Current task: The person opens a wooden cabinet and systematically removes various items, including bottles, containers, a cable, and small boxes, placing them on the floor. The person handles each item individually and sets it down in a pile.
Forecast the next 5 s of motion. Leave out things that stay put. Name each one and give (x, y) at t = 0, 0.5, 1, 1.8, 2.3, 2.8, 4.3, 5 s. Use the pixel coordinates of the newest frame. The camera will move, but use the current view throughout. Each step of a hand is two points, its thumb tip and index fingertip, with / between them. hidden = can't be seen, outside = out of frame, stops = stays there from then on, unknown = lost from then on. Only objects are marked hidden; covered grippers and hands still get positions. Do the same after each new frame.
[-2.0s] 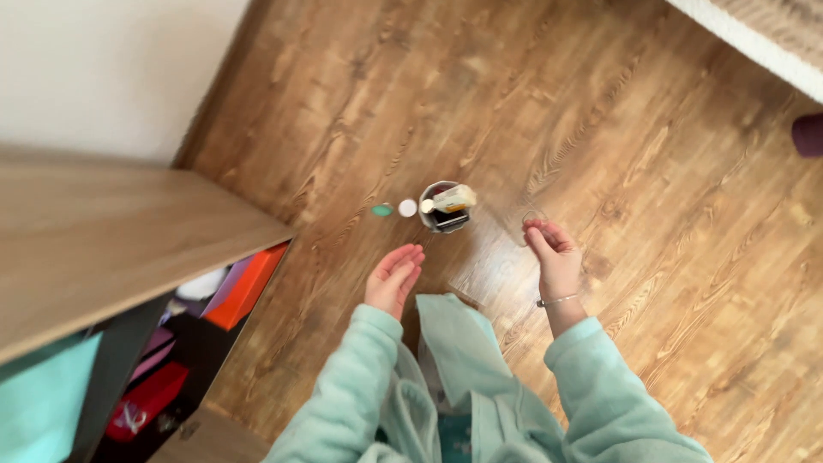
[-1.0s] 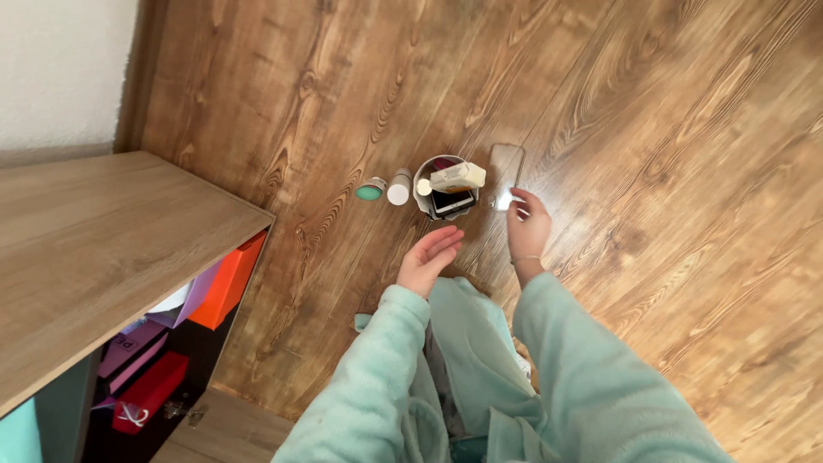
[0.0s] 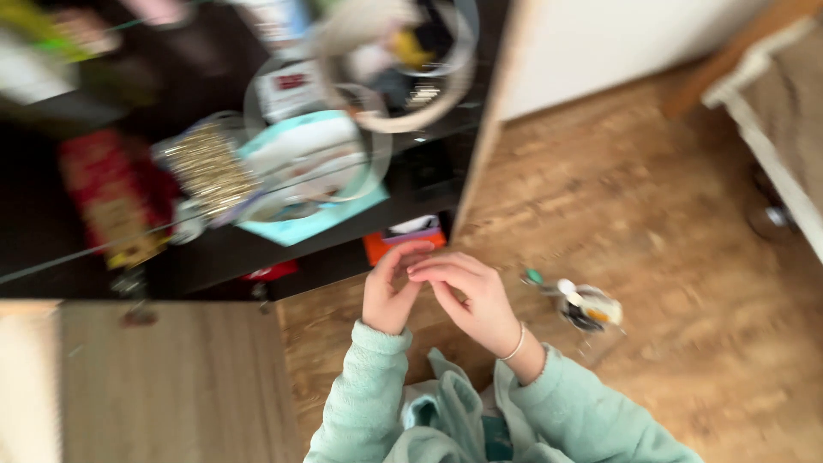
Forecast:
gold glitter box: (211, 171) (211, 171) (201, 191) (402, 263) (579, 289) (611, 355) (692, 281) hidden
left hand: (424, 272)/(429, 243) (236, 275)/(241, 260) (233, 256)/(246, 246) (393, 287)/(390, 275) (542, 314)/(539, 298) (618, 341)/(620, 333) (583, 278)/(583, 260) (360, 241)/(365, 225)
right hand: (428, 274)/(409, 278) (232, 212)/(229, 229) (212, 217)/(231, 244) (424, 258)/(413, 252) (596, 305)/(589, 303) (613, 365)/(606, 372) (646, 263)/(640, 252) (409, 203)/(383, 190)

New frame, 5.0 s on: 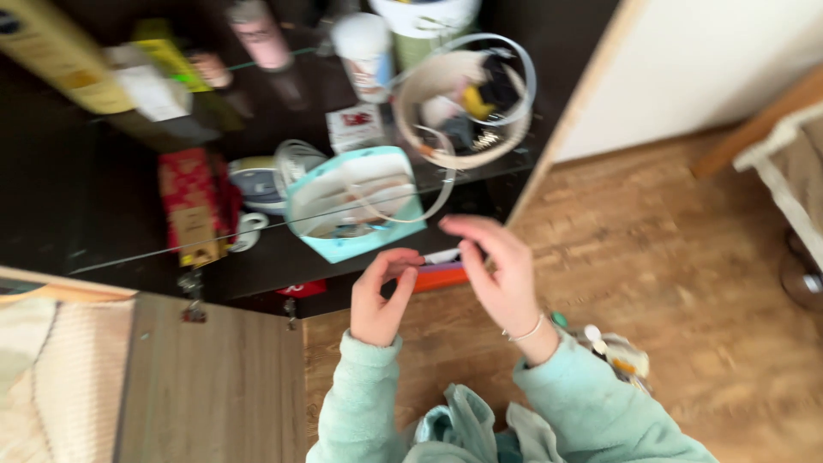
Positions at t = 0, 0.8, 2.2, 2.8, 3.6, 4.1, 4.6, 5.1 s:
white charging cable: (450, 174) (450, 174) (316, 77) (354, 183) (406, 252) (600, 311) (657, 269) (625, 252)
left hand: (413, 269)/(418, 255) (397, 154)/(329, 133) (295, 135)/(307, 111) (292, 213)/(302, 191) (378, 267)/(397, 249) (582, 296)/(599, 297) (628, 293)/(613, 264) (551, 286)/(552, 279)
right hand: (466, 239)/(445, 226) (441, 175)/(432, 146) (462, 131)/(437, 102) (381, 48)/(359, 94) (412, 322)/(402, 308) (593, 316)/(585, 314) (687, 293)/(675, 289) (637, 272)/(630, 268)

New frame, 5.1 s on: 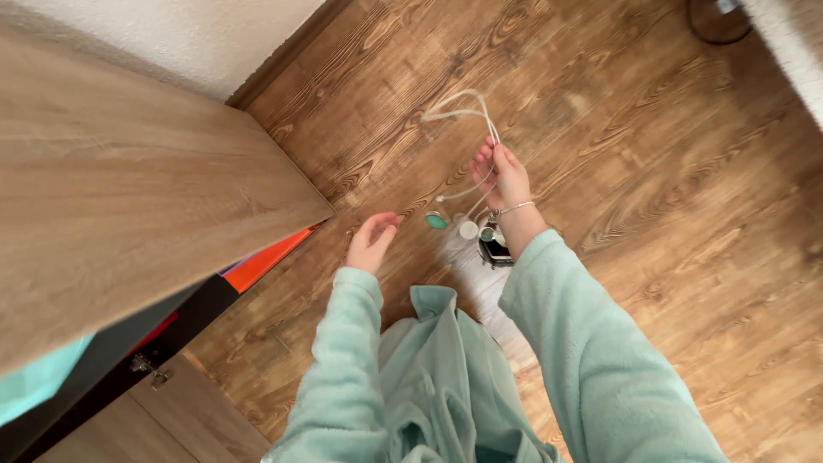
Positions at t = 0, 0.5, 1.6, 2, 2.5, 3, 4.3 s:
white charging cable: (478, 116) (453, 169) (444, 177) stops
beige rope basket of accessories: outside outside outside outside outside outside (563, 278)
left hand: (394, 229)/(395, 214) (393, 228)/(399, 219) (239, 430)/(249, 403) outside outside unknown
right hand: (498, 144)/(489, 139) (465, 172)/(467, 163) (270, 440)/(235, 404) outside outside unknown

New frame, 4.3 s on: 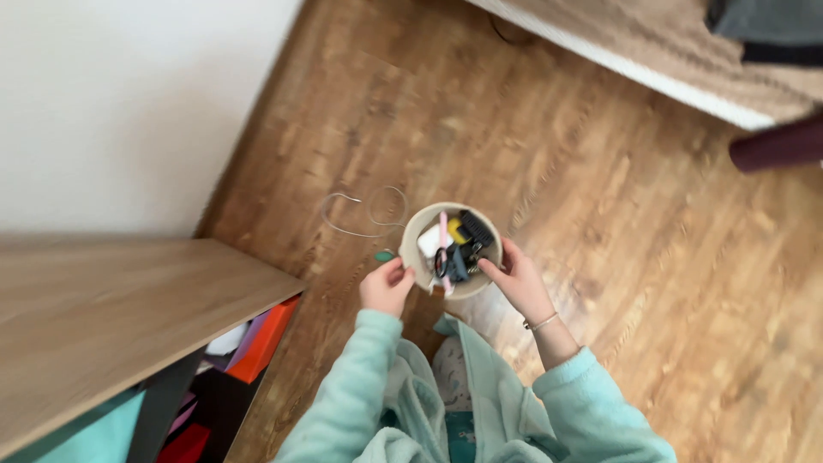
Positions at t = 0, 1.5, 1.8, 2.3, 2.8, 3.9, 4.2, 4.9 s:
beige rope basket of accessories: (451, 251) (517, 239) stops
white and green pot of toiletries: outside outside outside outside outside outside outside (265, 366)
left hand: (413, 271)/(402, 259) (473, 259)/(478, 249) (401, 277)/(404, 261) outside outside outside outside (285, 375)/(256, 339)
right hand: (480, 260)/(485, 238) (499, 250)/(489, 240) (430, 261)/(410, 251) outside outside outside outside (300, 410)/(297, 402)

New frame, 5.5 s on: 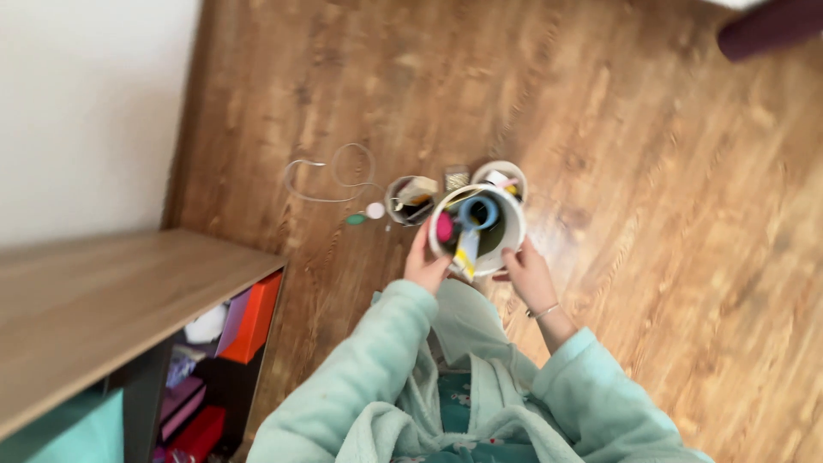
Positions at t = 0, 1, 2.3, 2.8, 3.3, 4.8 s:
white and green pot of toiletries: (477, 231) (565, 227) hidden hidden hidden (562, 208)
white deodorant stick: outside outside outside outside outside (454, 200)
left hand: (453, 257)/(430, 219) (517, 236)/(516, 226) outside outside outside (403, 262)/(406, 247)
right hand: (497, 253)/(503, 245) (548, 244)/(549, 244) outside outside outside (446, 210)/(469, 195)

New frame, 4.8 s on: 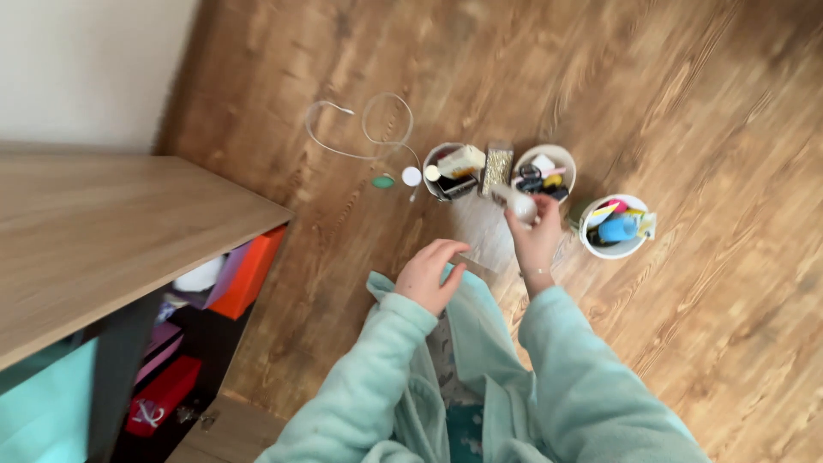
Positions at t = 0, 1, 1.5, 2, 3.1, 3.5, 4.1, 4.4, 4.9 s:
white deodorant stick: (517, 203) (506, 177) (508, 189) (508, 189) hidden hidden hidden hidden hidden
left hand: (462, 270)/(469, 253) (475, 244)/(482, 232) (385, 267)/(385, 243) outside outside outside outside outside outside
right hand: (506, 213)/(535, 201) (496, 180)/(526, 173) (396, 251)/(402, 225) outside outside outside outside outside outside

